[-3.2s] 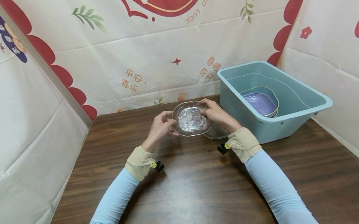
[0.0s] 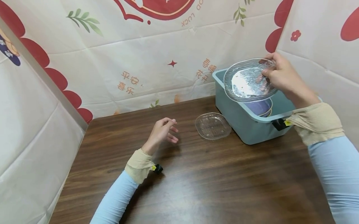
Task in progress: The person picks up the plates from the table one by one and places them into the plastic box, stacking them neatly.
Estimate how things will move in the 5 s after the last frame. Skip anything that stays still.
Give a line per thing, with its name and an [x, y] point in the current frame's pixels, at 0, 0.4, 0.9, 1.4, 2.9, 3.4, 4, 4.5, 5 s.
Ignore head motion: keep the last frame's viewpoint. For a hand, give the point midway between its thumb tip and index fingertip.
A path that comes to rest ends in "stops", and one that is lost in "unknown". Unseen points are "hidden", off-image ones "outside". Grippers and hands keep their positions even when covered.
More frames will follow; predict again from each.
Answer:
clear gray gold-rimmed plate: [251, 80] [258, 75] [261, 71] [254, 88] hidden hidden [253, 102] stops
right hand: [267, 66] [276, 59] [276, 57] [265, 75] unknown

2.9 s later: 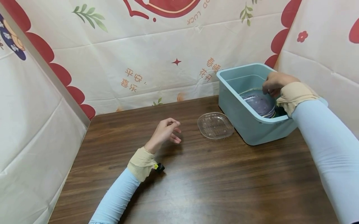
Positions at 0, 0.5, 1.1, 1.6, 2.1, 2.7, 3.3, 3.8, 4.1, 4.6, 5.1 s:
left hand: [186, 124] [186, 124] [186, 124] [184, 123] [180, 120] [170, 112] [173, 115] [176, 118] [182, 121] [195, 120] [203, 121]

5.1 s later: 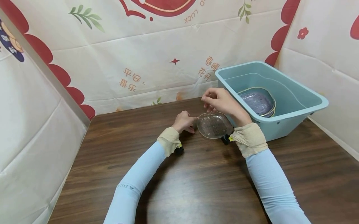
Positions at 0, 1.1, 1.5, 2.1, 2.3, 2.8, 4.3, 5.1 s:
clear pinkish textured plate: [214, 125] [213, 124] [209, 123] [200, 123] [194, 125] [184, 124] [182, 121] [187, 116]
left hand: [202, 120] [204, 122] [200, 117] [190, 118] [185, 120] [176, 121] [175, 115] [176, 110]
right hand: [208, 100] [208, 101] [208, 101] [208, 102] [207, 102] [207, 104] [197, 111] [201, 108]

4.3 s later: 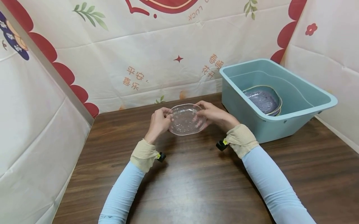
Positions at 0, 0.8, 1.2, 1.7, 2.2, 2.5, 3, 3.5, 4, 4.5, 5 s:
clear pinkish textured plate: [186, 119] [191, 115] [195, 109] [199, 105] [200, 102] [204, 97] [219, 85] [241, 69] [254, 65] [258, 77] [260, 96]
right hand: [201, 110] [204, 106] [209, 100] [213, 94] [215, 91] [220, 85] [238, 71] [259, 56] [272, 56] [275, 66] [268, 83]

